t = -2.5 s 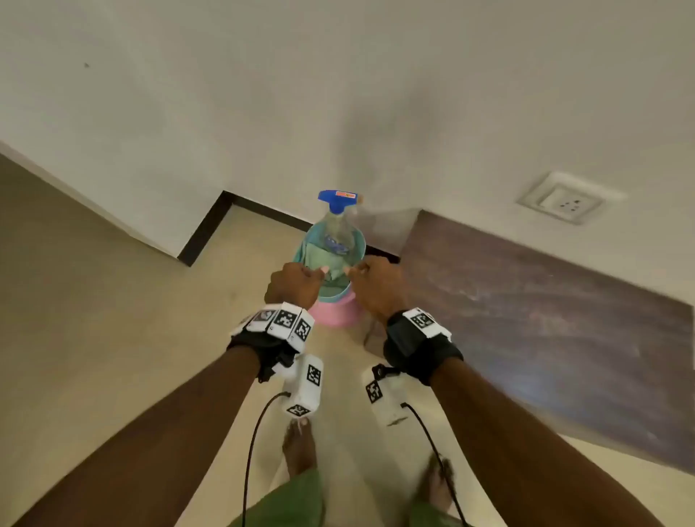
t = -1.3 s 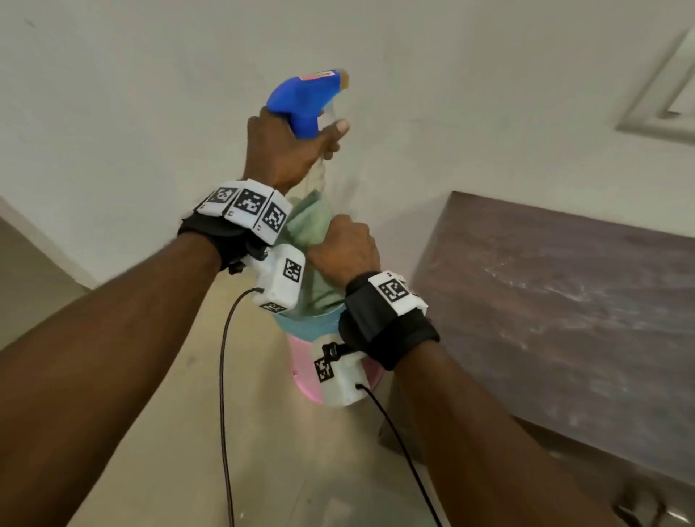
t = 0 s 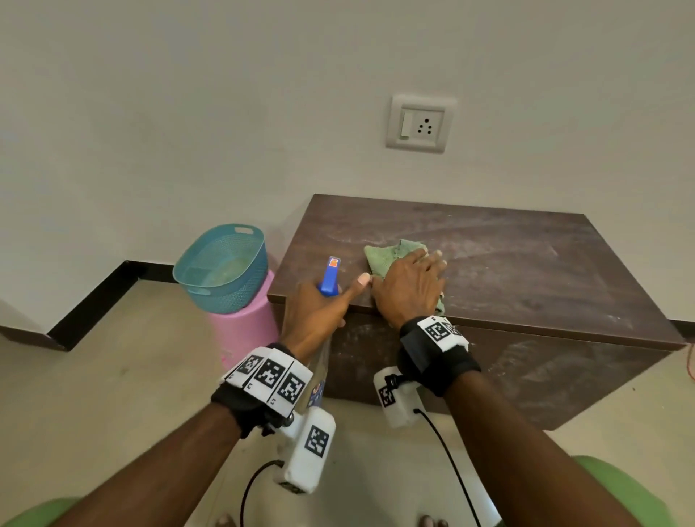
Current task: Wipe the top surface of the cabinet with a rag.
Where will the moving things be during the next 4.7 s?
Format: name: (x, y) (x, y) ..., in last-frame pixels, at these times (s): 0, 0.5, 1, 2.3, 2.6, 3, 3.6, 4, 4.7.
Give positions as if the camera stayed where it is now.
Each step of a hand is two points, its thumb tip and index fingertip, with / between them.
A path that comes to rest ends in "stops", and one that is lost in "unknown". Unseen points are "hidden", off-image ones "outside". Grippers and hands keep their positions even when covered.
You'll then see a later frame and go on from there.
clear spray bottle with blue nozzle: (321, 353) (323, 379) (310, 376) (244, 404) (234, 384) (229, 402) (222, 407) (238, 388) (225, 351)
green rag: (397, 263) (438, 253) (430, 246) (362, 272) (309, 276) (325, 284) (333, 289) (285, 282) (288, 267)
left hand: (365, 272)/(346, 301) (361, 280)/(346, 313) (351, 274)/(337, 297) (297, 308)/(289, 324) (282, 288)/(271, 310) (275, 302)/(265, 322) (269, 315)/(261, 329) (273, 301)/(275, 315) (259, 278)/(260, 291)
right hand: (372, 277)/(421, 252) (453, 238)/(438, 239) (428, 242)/(434, 230) (330, 272)/(355, 259) (286, 292)/(293, 276) (301, 293)/(323, 265) (324, 308)/(334, 280) (268, 303)/(262, 281) (267, 284)/(275, 278)

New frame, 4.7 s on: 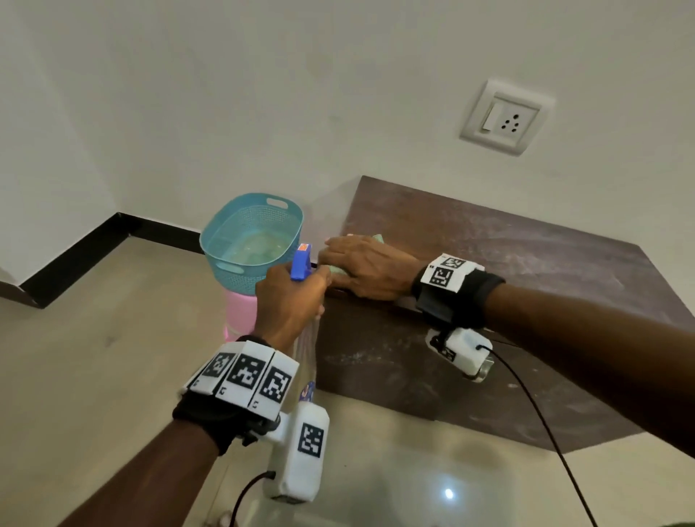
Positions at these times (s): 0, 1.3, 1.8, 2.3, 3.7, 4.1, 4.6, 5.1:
clear spray bottle with blue nozzle: (304, 359) (342, 305) (352, 299) (350, 297) (359, 307) (366, 326) (381, 331) (414, 353)
green rag: (350, 258) (347, 197) (353, 182) (346, 186) (404, 201) (425, 243) (441, 268) (470, 292)
left hand: (327, 268)/(327, 285) (382, 239)/(372, 245) (383, 226)/(377, 233) (380, 228)/(376, 232) (395, 212)/(385, 238) (412, 234)/(400, 256) (430, 248)/(422, 263) (466, 266)/(457, 283)
right hand: (325, 274)/(327, 267) (344, 199)/(348, 195) (342, 201)/(352, 184) (353, 189)/(355, 184) (393, 213)/(398, 195) (405, 261)/(408, 240) (398, 281)/(391, 254) (451, 306)/(446, 279)

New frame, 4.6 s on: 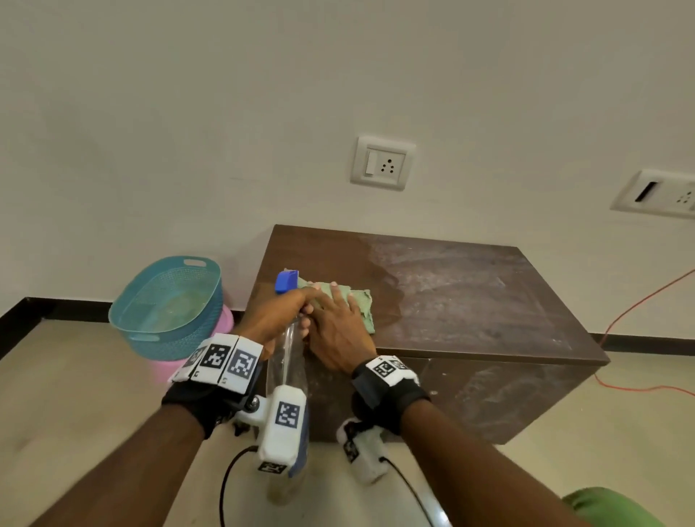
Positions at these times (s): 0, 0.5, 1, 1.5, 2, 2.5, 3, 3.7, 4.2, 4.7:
clear spray bottle with blue nozzle: (287, 372) (317, 386) (324, 373) (328, 372) (340, 352) (354, 345) (367, 347) (394, 346) (420, 339) (438, 366)
green rag: (343, 301) (369, 318) (400, 301) (386, 278) (347, 257) (343, 240) (383, 254) (424, 284) (455, 302) (485, 312)
left hand: (322, 287)/(316, 302) (351, 298)/(345, 315) (360, 293)/(353, 305) (367, 291)/(358, 305) (365, 272)/(356, 288) (381, 262)/(374, 289) (398, 259)/(390, 286) (427, 244)/(425, 280) (453, 249)/(450, 273) (466, 283)/(464, 302)
right hand: (305, 321)/(298, 296) (354, 334)/(349, 310) (401, 310)/(395, 294) (371, 290)/(373, 278) (351, 275)/(347, 262) (357, 253)/(344, 234) (382, 264)/(378, 251) (423, 297)/(413, 278) (418, 308)/(410, 301) (485, 319)/(479, 309)

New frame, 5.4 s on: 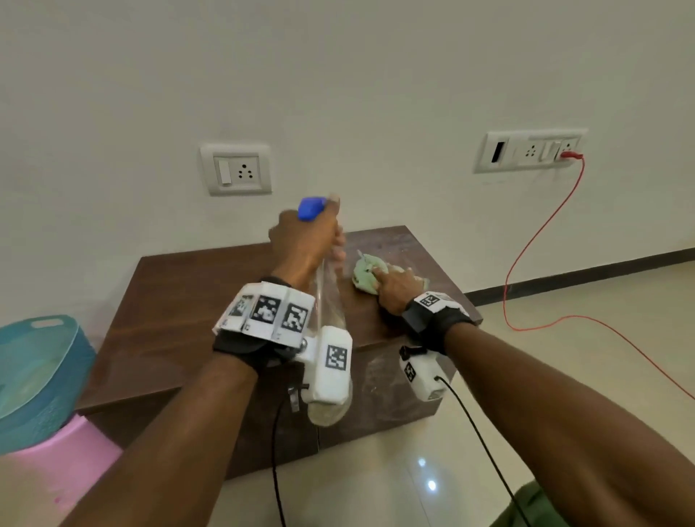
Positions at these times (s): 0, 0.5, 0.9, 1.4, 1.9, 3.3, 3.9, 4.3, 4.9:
clear spray bottle with blue nozzle: (327, 310) (301, 264) (308, 306) (323, 310) (329, 305) (368, 334) (365, 359) (359, 361) (349, 368)
green rag: (375, 275) (344, 251) (318, 240) (384, 241) hidden (423, 252) (407, 267) (408, 256) (432, 278)
left hand: (337, 193)/(342, 224) (312, 175)/(314, 193) (322, 242)/(316, 252) (340, 229)/(331, 243) (352, 217)/(348, 247) (392, 244)/(388, 268) (392, 261)/(387, 286) (388, 265)/(382, 289) (379, 272)/(372, 298)
right hand: (380, 289)/(374, 272) (344, 267)/(340, 252) (312, 254)/(313, 248) (379, 256)/(383, 252) (350, 250)/(347, 245) (419, 259)/(436, 253) (407, 279)/(405, 265) (412, 263)/(410, 250) (429, 286)/(432, 272)

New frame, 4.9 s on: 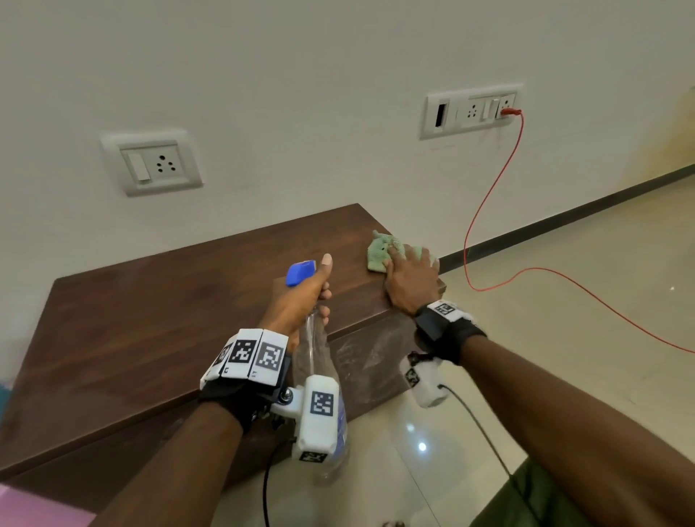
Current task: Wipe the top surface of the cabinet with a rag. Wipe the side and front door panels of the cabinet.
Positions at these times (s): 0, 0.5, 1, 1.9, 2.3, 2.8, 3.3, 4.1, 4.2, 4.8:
clear spray bottle with blue nozzle: (314, 364) (305, 371) (350, 356) (362, 360) (340, 381) (339, 413) (352, 427) (375, 422) (380, 416) (376, 422)
green rag: (391, 253) (404, 268) (380, 240) (406, 289) (420, 277) (409, 290) (407, 301) (424, 314) (423, 310) (417, 362)
left hand: (332, 256)/(329, 285) (335, 262)/(324, 291) (375, 258)/(366, 278) (392, 262)/(383, 285) (368, 278)/(363, 288) (370, 316)/(359, 342) (386, 340)/(374, 362) (414, 349)/(399, 370) (419, 349)/(404, 364) (413, 356)/(399, 380)
right hand: (389, 262)/(390, 247) (398, 279)/(401, 263) (374, 251)/(388, 234) (395, 313)/(413, 288) (417, 292)/(425, 271) (399, 304)/(413, 274) (403, 310)/(403, 293) (430, 317)/(430, 314) (428, 315)/(426, 315) (431, 353)/(433, 351)

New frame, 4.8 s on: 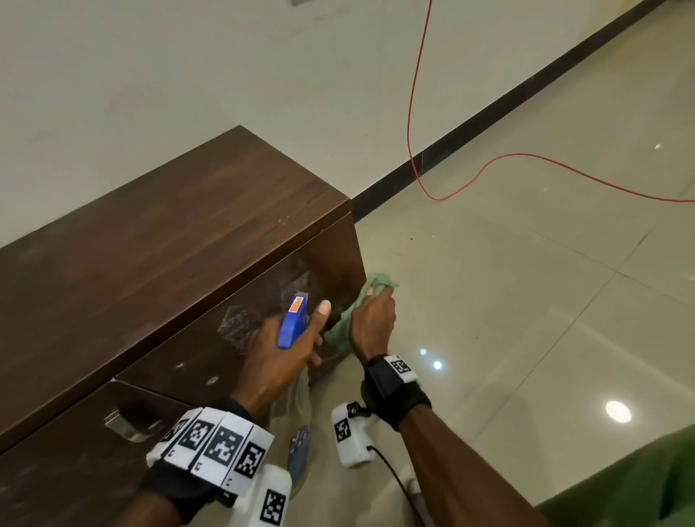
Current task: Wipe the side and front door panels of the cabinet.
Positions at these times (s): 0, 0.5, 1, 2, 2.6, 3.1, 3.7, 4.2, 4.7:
clear spray bottle with blue nozzle: (291, 404) (296, 415) (297, 418) (271, 420) (235, 449) (223, 471) outside (195, 520) (207, 497)
green rag: (362, 304) (364, 327) (358, 342) (305, 271) (304, 245) (212, 316) (124, 407) (157, 398) (206, 372)
left hand: (325, 306)/(322, 339) (324, 337)/(322, 354) (326, 334)/(322, 355) (285, 333)/(283, 364) (216, 361)/(243, 378) (169, 401)/(207, 414) (147, 459)/(179, 458) (175, 433)/(197, 437) (180, 419)/(203, 424)
right hand: (374, 290)/(379, 286) (371, 325)/(380, 314) (368, 341)/(376, 328) (310, 288)/(312, 271) (299, 266)/(302, 256) (212, 336)/(213, 318) (145, 426)/(132, 401) (175, 411)/(169, 391) (218, 379)/(218, 364)

